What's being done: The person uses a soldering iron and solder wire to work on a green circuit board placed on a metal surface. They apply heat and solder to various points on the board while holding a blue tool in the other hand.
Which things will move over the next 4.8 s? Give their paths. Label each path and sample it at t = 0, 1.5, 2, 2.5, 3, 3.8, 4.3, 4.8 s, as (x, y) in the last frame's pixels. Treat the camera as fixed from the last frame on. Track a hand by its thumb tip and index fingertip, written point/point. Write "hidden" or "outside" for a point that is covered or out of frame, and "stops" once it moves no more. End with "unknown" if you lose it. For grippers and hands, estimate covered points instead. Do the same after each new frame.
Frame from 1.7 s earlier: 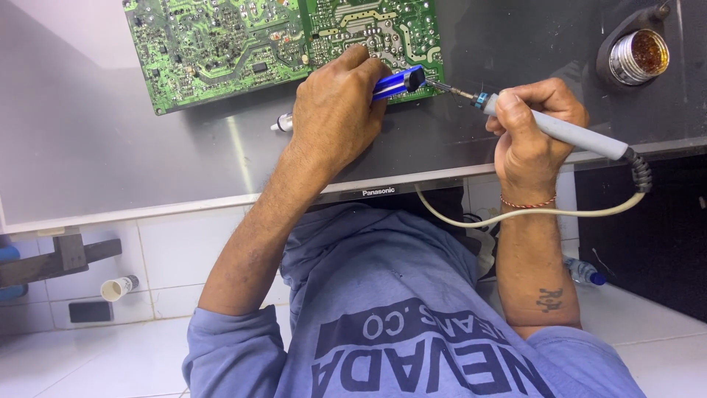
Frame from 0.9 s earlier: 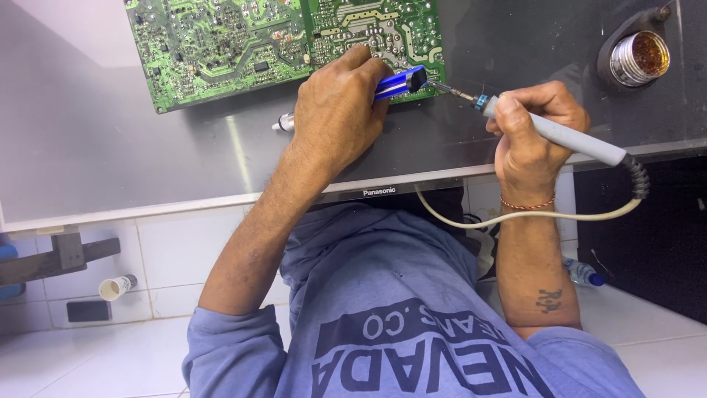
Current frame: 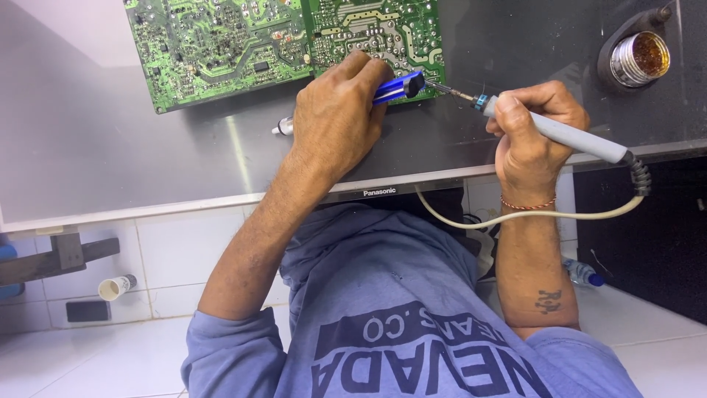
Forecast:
blue and silver desoldering pump: (351, 106) (355, 105) (356, 102) (358, 102) (357, 99) (353, 91) stops
left hand: (376, 96)/(381, 82) (385, 96)/(381, 83) (382, 94)/(383, 81) (380, 90)/(382, 82) (371, 89)/(385, 74) (381, 85)/(376, 74) stops

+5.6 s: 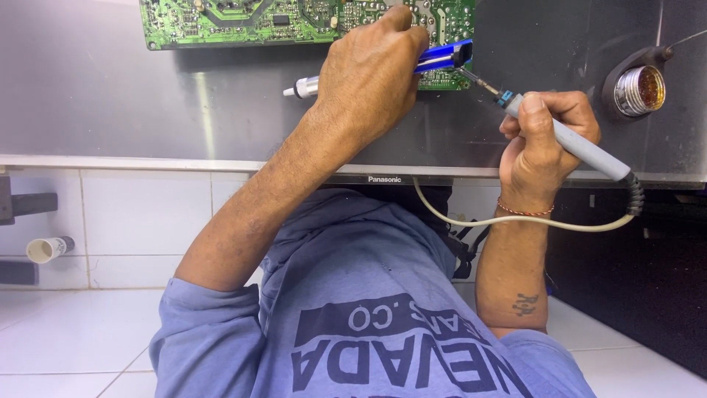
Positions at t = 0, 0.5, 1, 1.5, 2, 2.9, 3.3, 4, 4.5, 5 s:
grey-handled soldering iron: (558, 132) (558, 131) (559, 132) (558, 132) (557, 133) (558, 132) (559, 130) (560, 132) (558, 133) (577, 124)
blue and silver desoldering pump: (380, 72) (380, 73) (381, 73) (380, 73) (380, 74) (380, 75) (381, 74) (381, 75) (356, 44) (334, 57)
left hand: (397, 65)/(404, 59) (396, 68)/(404, 61) (399, 70)/(406, 62) (400, 71)/(405, 59) (403, 71)/(404, 60) (400, 71)/(403, 64) (399, 71)/(404, 62) (406, 72)/(403, 66) (396, 43)/(374, 40) (369, 54)/(359, 41)
right hand: (531, 97)/(531, 107) (532, 96)/(531, 107) (533, 97)/(531, 108) (531, 97)/(529, 108) (529, 98)/(528, 106) (530, 98)/(528, 107) (531, 95)/(529, 106) (530, 97)/(528, 106) (532, 99)/(531, 109) (554, 96)/(557, 94)

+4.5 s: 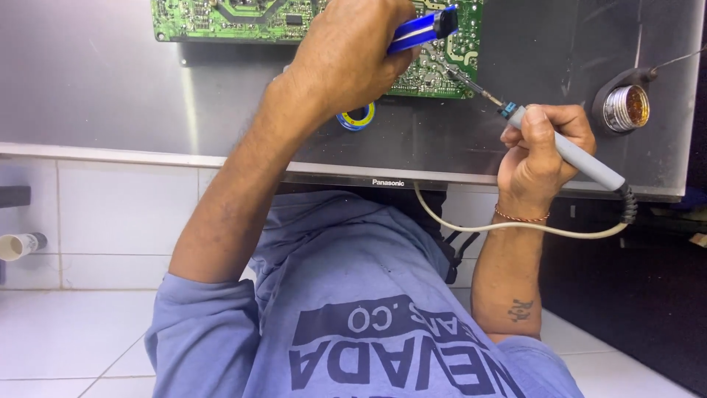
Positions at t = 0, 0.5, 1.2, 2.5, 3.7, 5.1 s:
grey-handled soldering iron: (558, 144) (576, 136) (609, 68) (584, 77) (570, 78) (575, 79)
blue and silver desoldering pump: (369, 49) (347, 59) (351, 32) (381, 33) (386, 40) (389, 40)
left hand: (408, 49)/(388, 46) (382, 59)/(373, 45) (378, 31)/(371, 18) (402, 31)/(388, 43) (410, 32)/(403, 40) (408, 38)/(407, 39)
right hand: (535, 110)/(533, 120) (555, 109)/(557, 107) (590, 45)/(586, 46) (548, 58)/(549, 51) (531, 59)/(535, 52) (539, 55)/(536, 50)

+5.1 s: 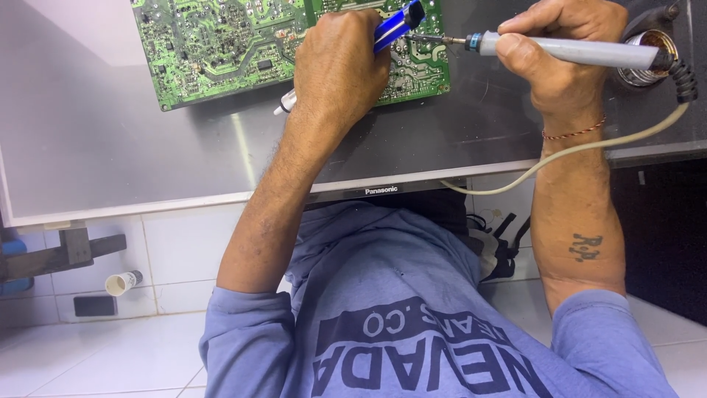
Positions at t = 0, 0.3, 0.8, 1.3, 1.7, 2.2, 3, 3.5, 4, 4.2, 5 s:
grey-handled soldering iron: (549, 49) (548, 48) (545, 47) (549, 32) (552, 33) (553, 34) (555, 35) (554, 35) stops
blue and silver desoldering pump: (353, 59) (353, 59) (353, 61) (352, 61) (357, 61) (358, 60) (358, 60) (356, 61) (356, 62) (356, 63) (345, 74)
left hand: (371, 52)/(370, 52) (368, 50)/(370, 53) (374, 52)/(372, 52) (373, 53)/(372, 52) (376, 52)/(372, 52) (377, 51)/(373, 51) (375, 52)/(373, 52) (373, 53)/(371, 56) (376, 52)/(374, 55) (375, 53)/(372, 57) (369, 64)/(363, 68)
right hand: (501, 35)/(502, 29) (501, 36)/(502, 30) (500, 30)/(498, 28) (506, 15)/(509, 28) (507, 18)/(504, 31) (508, 19)/(504, 32) (512, 20)/(506, 32) (510, 21)/(505, 29) stops

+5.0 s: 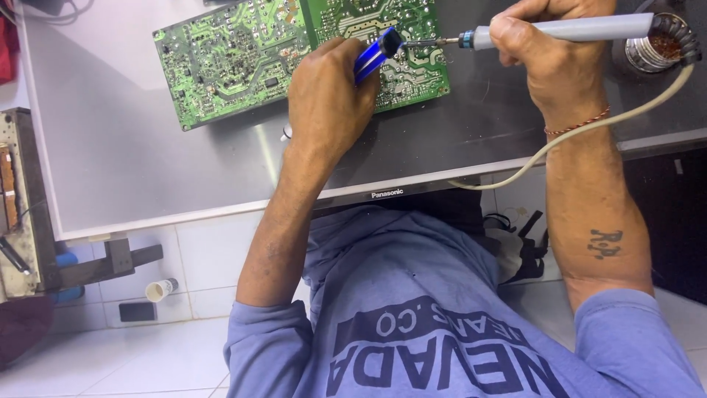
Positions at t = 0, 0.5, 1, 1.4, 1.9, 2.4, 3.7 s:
grey-handled soldering iron: (541, 33) (542, 35) (537, 42) (519, 65) (534, 55) (537, 53) (561, 54)
blue and silver desoldering pump: (345, 86) (341, 136) (329, 162) (330, 170) (330, 167) (329, 168) (271, 157)
left hand: (366, 75)/(361, 79) (364, 124)/(367, 107) (354, 141)/(351, 130) (345, 153)/(351, 139) (350, 156)/(354, 135) (348, 157)/(352, 139) (298, 129)/(292, 122)
right hand: (495, 25)/(493, 39) (497, 23)/(494, 35) (493, 29)/(497, 29) (482, 50)/(493, 40) (497, 35)/(505, 41) (501, 35)/(507, 40) (537, 34)/(540, 30)

